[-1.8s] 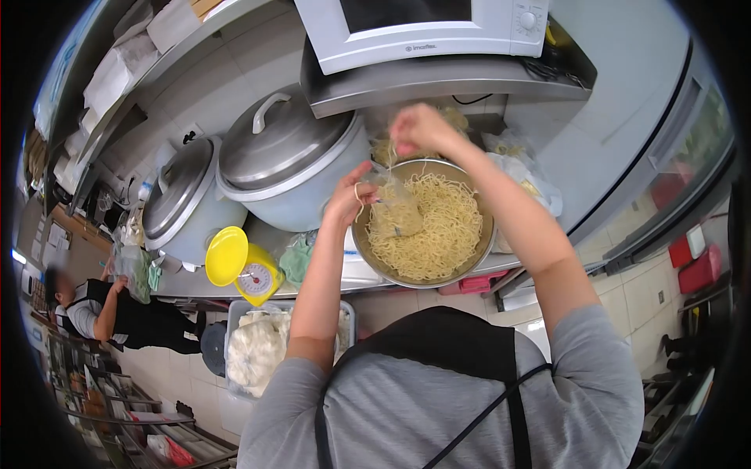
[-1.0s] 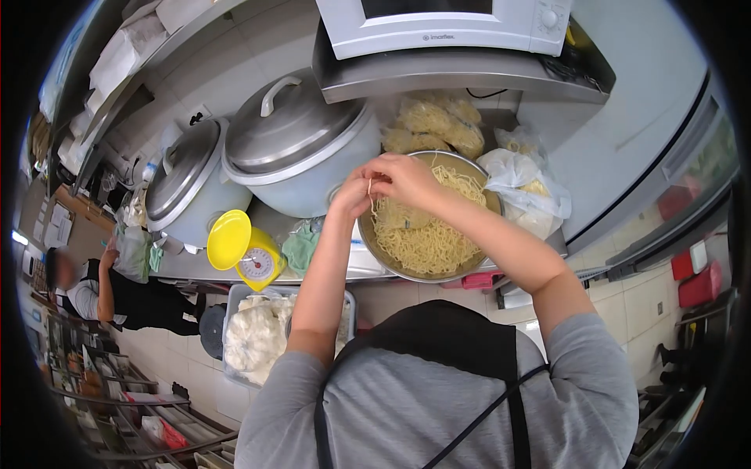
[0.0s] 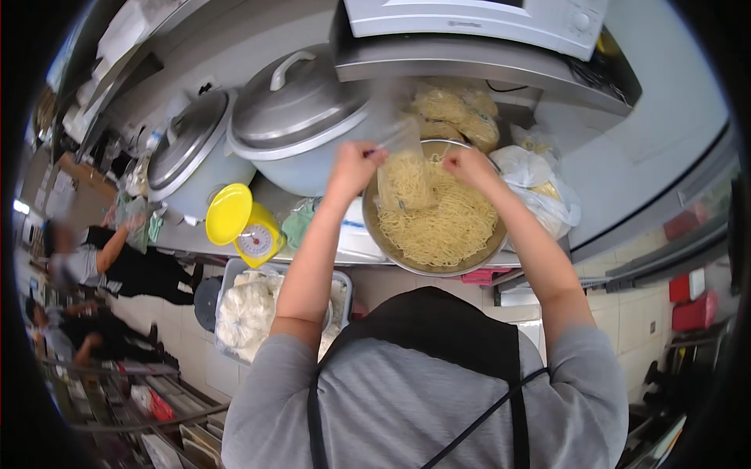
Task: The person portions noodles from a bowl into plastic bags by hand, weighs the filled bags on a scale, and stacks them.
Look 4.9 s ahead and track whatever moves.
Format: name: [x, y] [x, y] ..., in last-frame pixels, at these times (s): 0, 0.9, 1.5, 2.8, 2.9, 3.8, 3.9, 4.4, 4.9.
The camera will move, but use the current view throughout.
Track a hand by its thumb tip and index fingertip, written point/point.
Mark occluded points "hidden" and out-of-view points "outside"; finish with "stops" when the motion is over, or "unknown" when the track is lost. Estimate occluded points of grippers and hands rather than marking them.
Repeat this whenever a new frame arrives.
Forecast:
clear plastic bag of noodles: [404, 176] [211, 210] [208, 214] [407, 202] [411, 208] [410, 201] [412, 201] [354, 198] [202, 205]
small clump of yellow noodles: hidden hidden [454, 168] [460, 139] [462, 133] hidden hidden hidden hidden
left hand: [384, 154]/[378, 155] [183, 201]/[183, 203] [183, 198]/[176, 200] [389, 188]/[402, 165] [393, 186]/[406, 161] [401, 196]/[400, 156] [404, 200]/[401, 159] [331, 166]/[330, 164] [184, 182]/[182, 184]
right hand: [448, 171]/[450, 165] [446, 224]/[434, 214] [459, 172]/[450, 161] [466, 124]/[468, 119] [469, 118]/[471, 112] [416, 149]/[407, 135] [428, 160]/[419, 148] [456, 199]/[451, 188] [459, 220]/[455, 204]

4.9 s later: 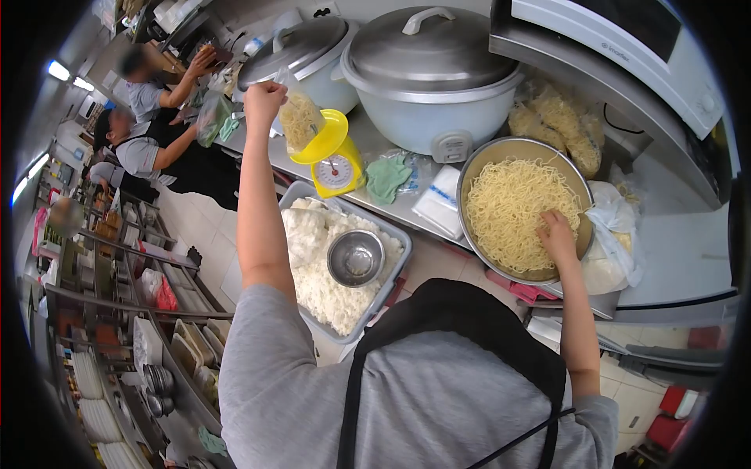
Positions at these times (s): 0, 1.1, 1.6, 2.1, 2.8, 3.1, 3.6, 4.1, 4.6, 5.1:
clear plastic bag of noodles: [299, 117] hidden hidden [303, 130] [573, 141] [575, 146] [562, 120] stops
clear plastic bag of noodles: hidden hidden hidden hidden hidden hidden hidden [433, 188] [403, 169] [407, 172]

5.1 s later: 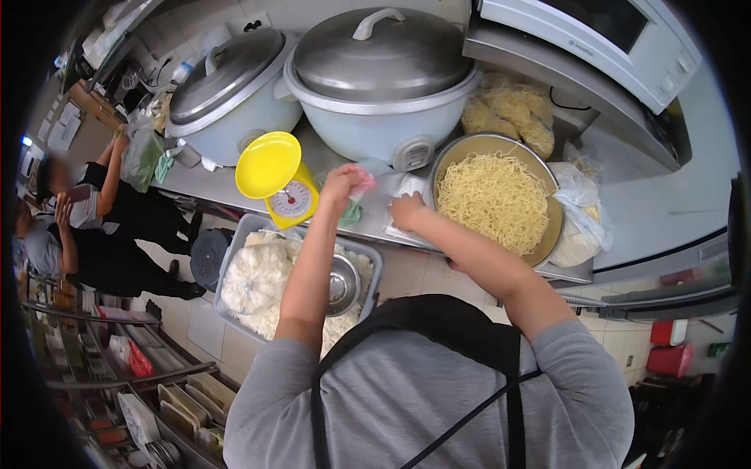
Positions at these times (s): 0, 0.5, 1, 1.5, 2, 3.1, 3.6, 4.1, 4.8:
clear plastic bag of noodles: [373, 188] [395, 181] [487, 178] [342, 187] [343, 196] [366, 188] [394, 186] [432, 167] [450, 158]
handful of yellow noodles: hidden hidden hidden [500, 201] [554, 143] [504, 197] [538, 156] [506, 196] [620, 117]
left hand: [362, 173]/[362, 171] [399, 186]/[394, 180] [493, 202]/[481, 198] [343, 211]/[335, 204] [344, 223]/[335, 223] [354, 211]/[345, 209] [381, 200]/[374, 199] [412, 181]/[407, 178] [436, 156]/[430, 150]
right hand: [392, 222]/[395, 209] [404, 194]/[412, 192] [515, 162]/[521, 161] [505, 216]/[495, 194] [568, 132]/[563, 91] [509, 201]/[498, 180] [554, 159]/[550, 133] [505, 218]/[498, 174] [628, 113]/[622, 74]

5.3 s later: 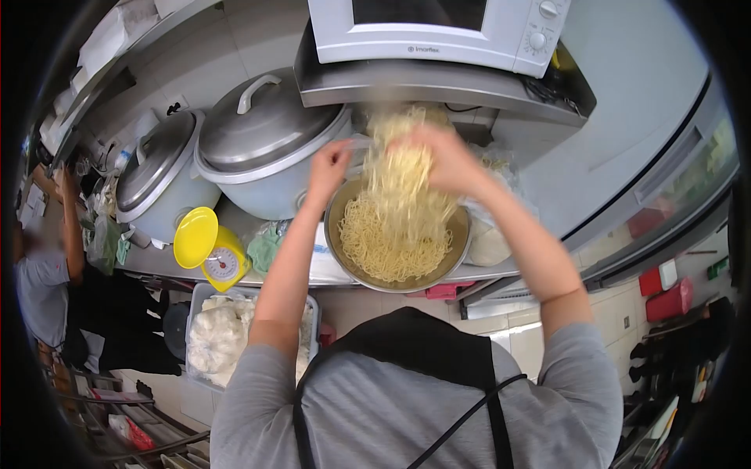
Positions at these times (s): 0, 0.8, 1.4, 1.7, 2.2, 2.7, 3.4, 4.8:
clear plastic bag of noodles: [357, 152] [408, 176] [384, 205] [382, 211] [377, 219] [368, 218] [384, 224] [373, 210]
left hand: [350, 153]/[352, 143] [435, 203]/[441, 200] [365, 177]/[366, 170] [373, 194]/[378, 190] [360, 195]/[367, 172] [343, 205]/[347, 176] [383, 191]/[381, 193] [362, 200]/[353, 195]
right hand: [405, 170]/[395, 144] [396, 165]/[390, 160] [397, 202]/[379, 188] [402, 206]/[394, 182] [366, 197]/[361, 189] [370, 206]/[366, 184] [369, 151]/[363, 146] [403, 175]/[404, 167]

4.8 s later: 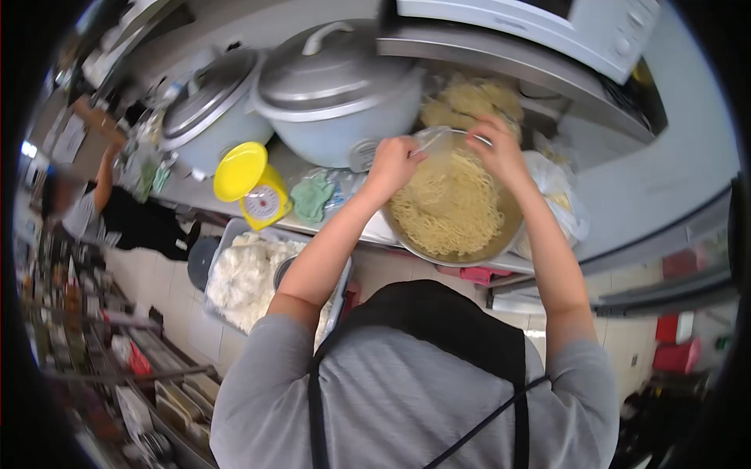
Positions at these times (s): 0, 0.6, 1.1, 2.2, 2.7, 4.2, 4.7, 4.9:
clear plastic bag of noodles: [434, 174] [225, 155] [223, 162] [222, 170] [222, 168] [529, 118] [523, 124] [523, 124]
left hand: [425, 160]/[416, 153] [205, 119]/[205, 121] [197, 136]/[196, 139] [203, 156]/[179, 134] [203, 155]/[181, 130] [535, 91]/[535, 90] [437, 122]/[438, 122] [368, 185]/[361, 180]
right hand: [472, 144]/[474, 137] [465, 213]/[465, 204] [465, 214]/[466, 204] [465, 214]/[465, 204] [465, 214]/[465, 205] [478, 220]/[480, 212] [475, 221]/[474, 213] [470, 213]/[470, 207]

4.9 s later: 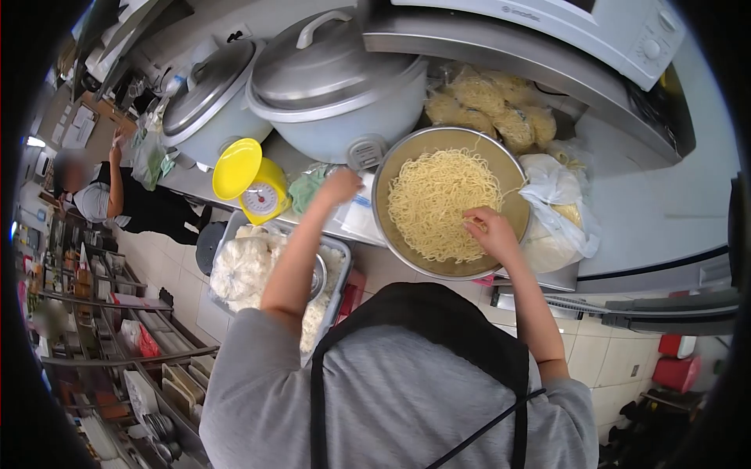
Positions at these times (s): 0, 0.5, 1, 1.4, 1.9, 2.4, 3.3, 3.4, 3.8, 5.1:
empty clear plastic bag: hidden [321, 195] [302, 196] [301, 197] [374, 178] [253, 198] [280, 195] [287, 191] [310, 185] [395, 132]
handful of yellow noodles: hidden hidden hidden hidden hidden [439, 185] [454, 192] [456, 192] [468, 157] [530, 77]
left hand: [363, 186]/[358, 180] [298, 188]/[311, 186] [288, 180]/[293, 174] [315, 212]/[305, 215] [362, 213]/[361, 197] [252, 224]/[249, 214] [269, 218]/[268, 217] [275, 214]/[273, 214] [292, 199]/[290, 198] [376, 119]/[377, 108]
right hand: [467, 225]/[468, 217] [405, 208]/[408, 200] [351, 220]/[351, 216] [315, 210]/[318, 203] [416, 193]/[417, 176] [457, 188]/[446, 163] [448, 208]/[448, 167] [446, 217]/[450, 174] [474, 172]/[477, 134] unknown

